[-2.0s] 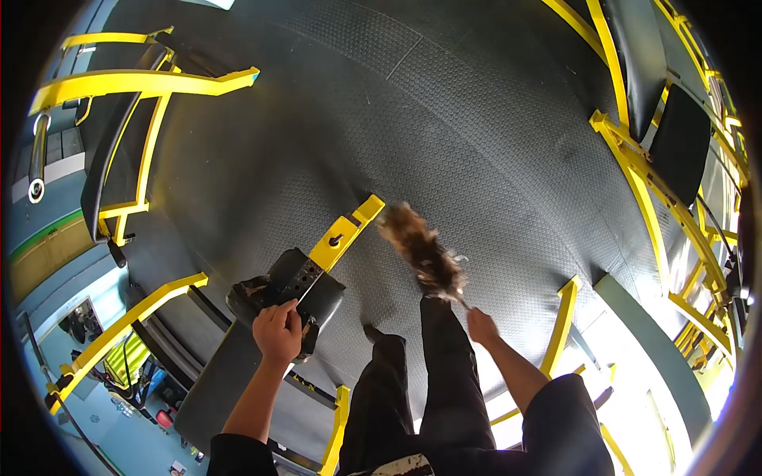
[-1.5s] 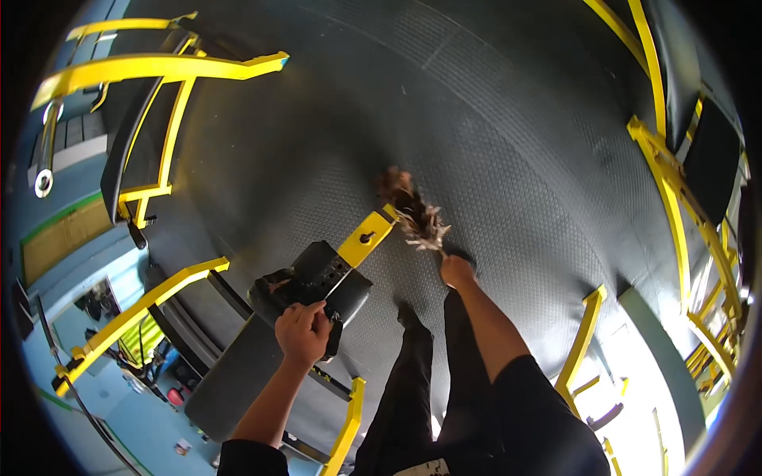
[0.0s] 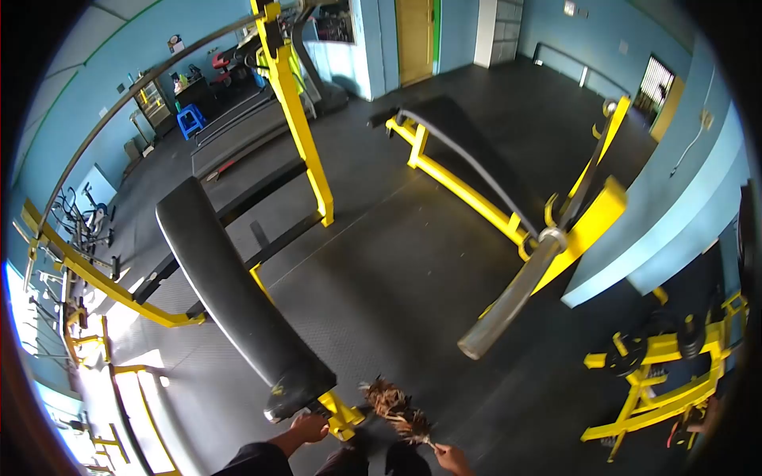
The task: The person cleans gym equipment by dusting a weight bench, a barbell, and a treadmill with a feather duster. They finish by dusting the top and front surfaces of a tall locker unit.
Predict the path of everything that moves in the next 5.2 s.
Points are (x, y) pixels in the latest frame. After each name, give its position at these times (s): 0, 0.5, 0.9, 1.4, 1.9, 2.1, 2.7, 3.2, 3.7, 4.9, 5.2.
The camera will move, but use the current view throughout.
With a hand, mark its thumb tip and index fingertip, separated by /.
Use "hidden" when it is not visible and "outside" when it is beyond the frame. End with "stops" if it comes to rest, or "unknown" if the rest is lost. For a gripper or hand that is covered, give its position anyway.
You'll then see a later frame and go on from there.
brown feather duster: (399, 412) (480, 380) (456, 331) (408, 135) (349, 8) (390, 6) (315, 67) (247, 57) (255, 62) (305, 76) (336, 158)
left hand: (329, 433)/(324, 429) (365, 403)/(357, 408) (362, 281)/(360, 279) (341, 143)/(338, 136) (302, 6)/outside (305, 5)/outside (305, 11)/outside (210, 33)/(202, 34) (206, 55)/(198, 44) (269, 80)/(250, 74) (310, 143)/(293, 147)
right hand: (434, 449)/(434, 446) (473, 413)/(477, 406) (435, 347)/(442, 342) (417, 195)/(420, 193) (378, 50)/(378, 41) (390, 50)/(393, 45) (362, 89)/(357, 85) (316, 73)/(308, 64) (290, 102)/(287, 95) (335, 103)/(332, 109) (362, 167)/(362, 174)

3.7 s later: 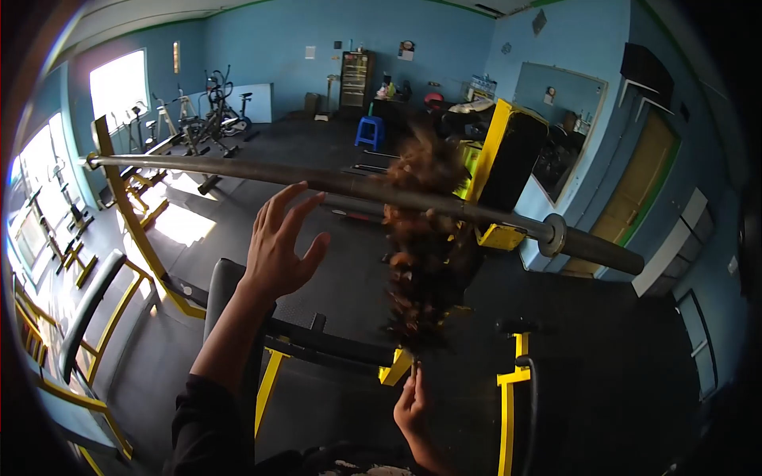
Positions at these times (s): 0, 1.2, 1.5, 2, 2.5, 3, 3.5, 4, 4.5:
brown feather duster: (423, 250) (471, 309) (421, 395) (434, 293) (400, 369) (399, 368) (374, 394) (350, 425) outside
left hand: (324, 236)/(321, 196) (410, 320)/(394, 285) (399, 393)/(383, 373) (352, 411)/(340, 394) (328, 408)/(322, 395) (373, 414)/(365, 409) (376, 465)/(366, 465) outside outside
right hand: (407, 378)/(412, 364) (459, 394)/(451, 392) (428, 432)/(422, 435) (457, 398)/(460, 384) (456, 412)/(461, 406) (464, 388)/(459, 381) (415, 394)/(412, 392) (412, 412)/(405, 409) outside

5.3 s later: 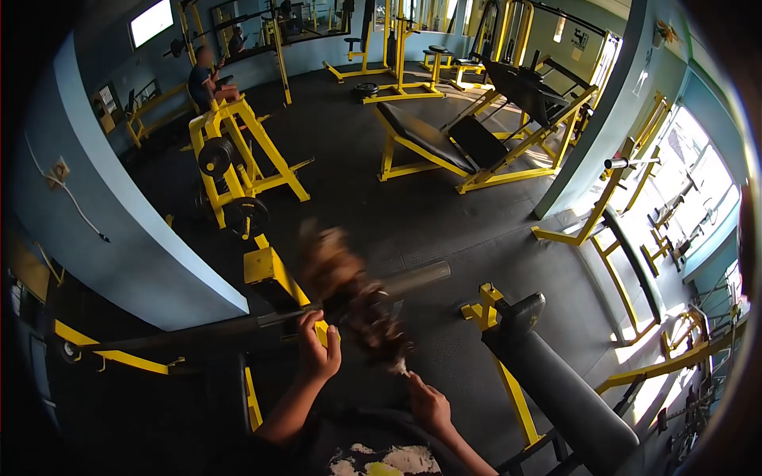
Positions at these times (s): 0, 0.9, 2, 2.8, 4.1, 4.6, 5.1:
brown feather duster: (355, 300) (423, 299) (365, 324) (282, 307) (300, 269) (297, 243) (294, 268)
left hand: (333, 328)/(321, 312) (355, 293)/(354, 287) (245, 298)/(240, 297) (260, 315)/(261, 309) (218, 317)/(217, 317) stops
right hand: (421, 387)/(420, 372) (437, 383)/(440, 370) (353, 438)/(361, 425) (370, 371)/(383, 374) (326, 387)/(332, 367) (351, 336)/(353, 321) (353, 245)/(356, 243)

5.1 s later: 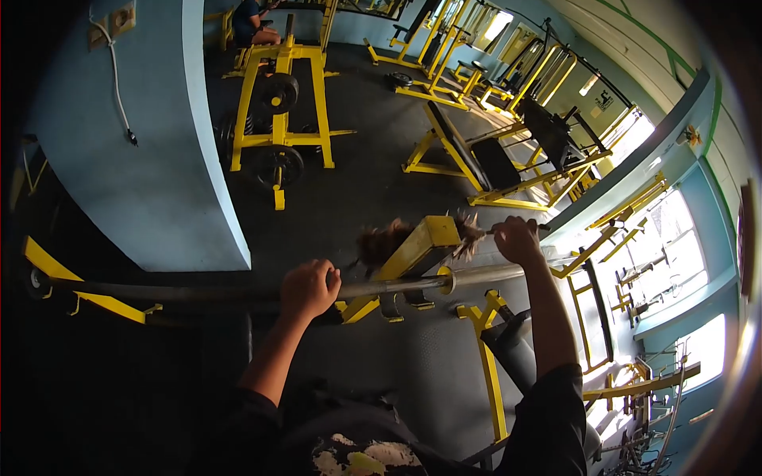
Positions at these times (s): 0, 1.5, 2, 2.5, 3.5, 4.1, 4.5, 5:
brown feather duster: (423, 240) (360, 319) (351, 342) (393, 350) (399, 333) (397, 284) (383, 322) (374, 346)
left hand: (337, 272)/(328, 274) (331, 288)/(325, 290) (290, 388)/(285, 383) (363, 343)/(364, 336) (385, 267)/(372, 267) (388, 270)/(377, 268) (339, 274)/(334, 265) (365, 279)/(357, 273)
right hand: (499, 236)/(497, 234) (368, 367)/(372, 351) (364, 371)/(362, 362) (441, 370)/(442, 372) (406, 342)/(412, 337) (419, 357)/(415, 346) (386, 359)/(381, 355) (382, 374)/(380, 374)

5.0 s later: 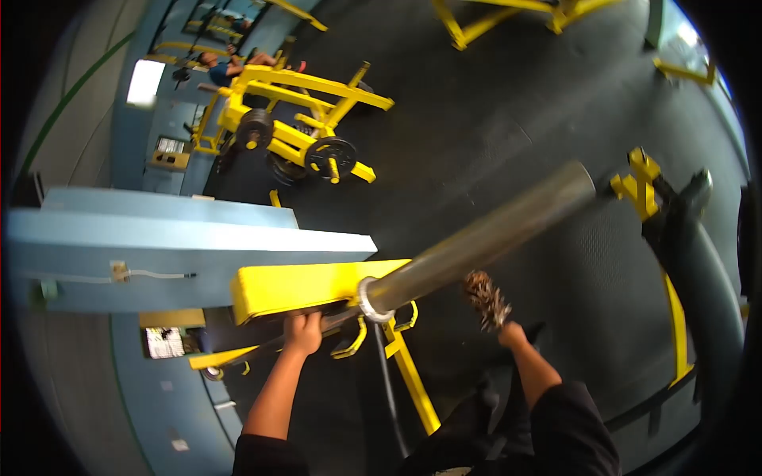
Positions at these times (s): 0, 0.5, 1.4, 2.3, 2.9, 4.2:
brown feather duster: (487, 301) (409, 359) (361, 374) (383, 361) (305, 334) (235, 385)
left hand: (319, 310)/(316, 304) (316, 306)/(318, 306) (297, 404)/(297, 397) (283, 394)/(281, 386) (278, 369)/(270, 360) (268, 415)/(267, 415)
right hand: (500, 337)/(501, 334) (478, 405)/(475, 393) (415, 457)/(420, 448) (430, 448)/(439, 439) (360, 405)/(361, 393) (246, 375)/(250, 374)

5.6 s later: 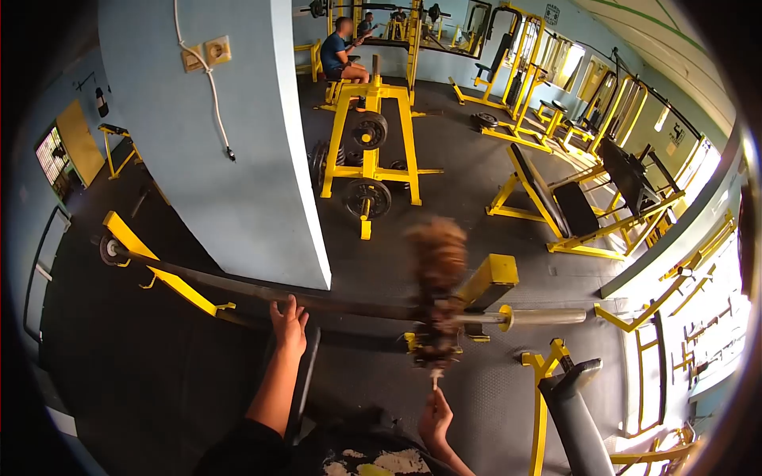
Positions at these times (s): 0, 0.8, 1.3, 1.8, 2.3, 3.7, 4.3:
brown feather duster: (437, 297) (385, 376) (259, 407) outside outside outside (260, 459)
left hand: (289, 297)/(275, 299) (282, 393)/(289, 402) outside outside outside outside outside
right hand: (428, 399)/(428, 390) (422, 426)/(426, 428) (335, 435)/(342, 434) outside outside outside (309, 464)/(314, 462)

